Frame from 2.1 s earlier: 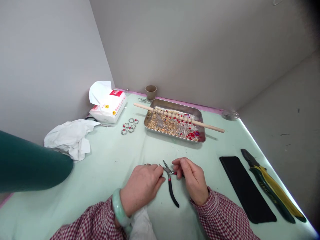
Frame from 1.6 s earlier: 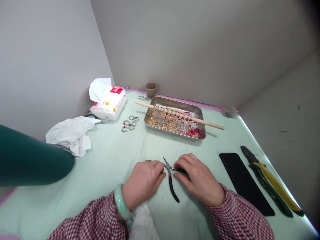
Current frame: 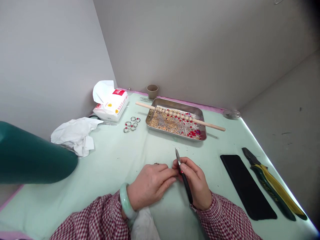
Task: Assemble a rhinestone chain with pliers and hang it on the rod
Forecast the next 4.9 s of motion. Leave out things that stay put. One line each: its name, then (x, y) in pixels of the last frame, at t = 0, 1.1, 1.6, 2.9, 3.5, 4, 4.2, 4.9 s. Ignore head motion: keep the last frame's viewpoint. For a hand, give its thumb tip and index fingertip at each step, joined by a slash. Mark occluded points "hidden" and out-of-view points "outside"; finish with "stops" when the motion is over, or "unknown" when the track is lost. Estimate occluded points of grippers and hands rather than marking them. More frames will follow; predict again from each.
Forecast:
small black-handled pliers: (182, 172) (189, 160) (195, 158) (183, 169) stops
beaded rhinestone ring: (157, 164) (156, 163) (152, 158) (163, 167) (169, 174) (172, 172) (173, 171) (174, 165)
left hand: (175, 179)/(179, 176) (173, 177)/(175, 176) (171, 173)/(172, 173) (142, 145)/(174, 144) (143, 147)/(181, 153) (146, 148)/(183, 156) (150, 148)/(185, 155) (173, 165)/(173, 167)
right hand: (181, 164)/(176, 165) (190, 158)/(184, 157) (199, 153)/(192, 150) (184, 166)/(176, 159) (168, 178)/(167, 171) (171, 176)/(170, 164) (171, 176)/(170, 163) (173, 170)/(174, 162)

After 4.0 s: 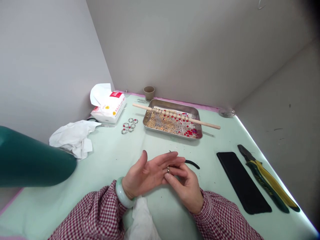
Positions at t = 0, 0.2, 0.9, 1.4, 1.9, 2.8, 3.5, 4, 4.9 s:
beaded rhinestone ring: (169, 170) (169, 168) (170, 164) (168, 162) (159, 159) (163, 163) (163, 164) hidden hidden
left hand: (143, 148)/(179, 154) (146, 148)/(180, 153) (169, 163)/(170, 165) (169, 163)/(169, 166) (159, 152)/(162, 162) (163, 159)/(160, 167) (164, 159)/(161, 167) (164, 163)/(160, 168) (169, 173)/(162, 176)
right hand: (168, 174)/(167, 163) (168, 175)/(167, 162) (170, 168)/(171, 161) (168, 166)/(168, 161) (171, 167)/(170, 159) (172, 165)/(168, 162) (172, 166)/(167, 164) (173, 166)/(168, 164) (171, 168)/(167, 165)

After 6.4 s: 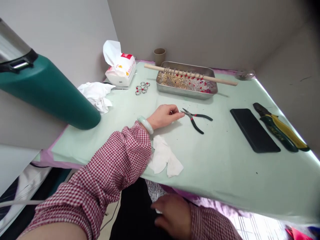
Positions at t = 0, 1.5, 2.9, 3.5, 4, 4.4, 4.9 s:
small black-handled pliers: (194, 118) (194, 118) (194, 118) (194, 118) (194, 118) (187, 119) (200, 123)
beaded rhinestone ring: hidden hidden hidden (172, 124) (171, 131) stops
small white tissue: (164, 157) (164, 157) (164, 157) (166, 180) (233, 105) hidden hidden
left hand: (184, 115)/(177, 119) (179, 137)/(181, 137) (181, 139)/(183, 139) (172, 125)/(172, 127) (175, 130)/(172, 135) (174, 131)/(171, 135) (172, 127)/(171, 135)
right hand: (151, 226)/(149, 211) (183, 135)/(178, 131) (182, 136)/(177, 132) (171, 181)/(167, 176) (212, 130)/(211, 123) (192, 120)/(190, 118) (212, 109)/(191, 119)

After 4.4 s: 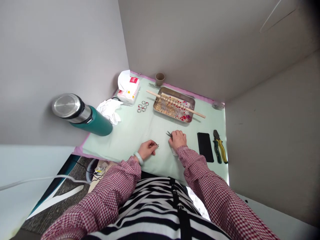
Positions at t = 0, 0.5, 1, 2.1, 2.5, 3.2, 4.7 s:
small black-handled pliers: (170, 135) (173, 144) (160, 154) (161, 154) (161, 155) (162, 155) (165, 155)
left hand: (158, 146)/(157, 147) (157, 143)/(156, 147) (157, 145)/(157, 146) (157, 146)/(158, 147) (156, 147)/(157, 147) (158, 146)/(158, 150) (159, 149)/(158, 153)
right hand: (171, 138)/(171, 136) (177, 141)/(167, 143) (158, 155)/(156, 155) (160, 157)/(158, 153) (161, 157)/(159, 153) (161, 157)/(159, 153) (164, 158)/(162, 156)

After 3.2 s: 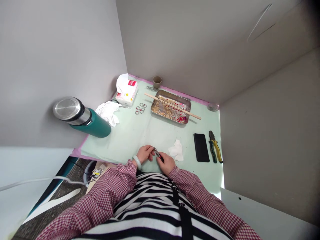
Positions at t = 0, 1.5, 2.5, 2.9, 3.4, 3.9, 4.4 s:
left hand: (155, 146)/(156, 151) (156, 149)/(155, 154) (153, 146)/(156, 150) (152, 145)/(154, 146) (155, 150)/(156, 145) (157, 151)/(156, 141) (158, 152)/(159, 142)

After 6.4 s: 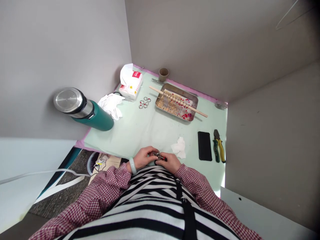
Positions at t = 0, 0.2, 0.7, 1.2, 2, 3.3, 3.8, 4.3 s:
small black-handled pliers: (161, 157) (161, 156) (161, 155) (161, 155) (162, 155) (162, 147) (165, 146) (170, 147)
beaded rhinestone ring: (158, 155) (157, 154) (157, 152) (158, 154) (159, 152) (159, 146) (160, 147) (155, 151)
left hand: (158, 157)/(159, 153) (159, 157)/(160, 153) (158, 155)/(160, 150) (160, 161)/(162, 149) (161, 157)/(162, 149) (158, 143)/(163, 149) (149, 141)/(156, 141) (143, 141)/(152, 141)
right hand: (157, 161)/(159, 163) (156, 158)/(158, 162) (159, 156)/(159, 159) (159, 157)/(156, 160) (159, 156)/(160, 163) (159, 149)/(160, 145) (162, 149)/(160, 146) (158, 154)/(154, 149)

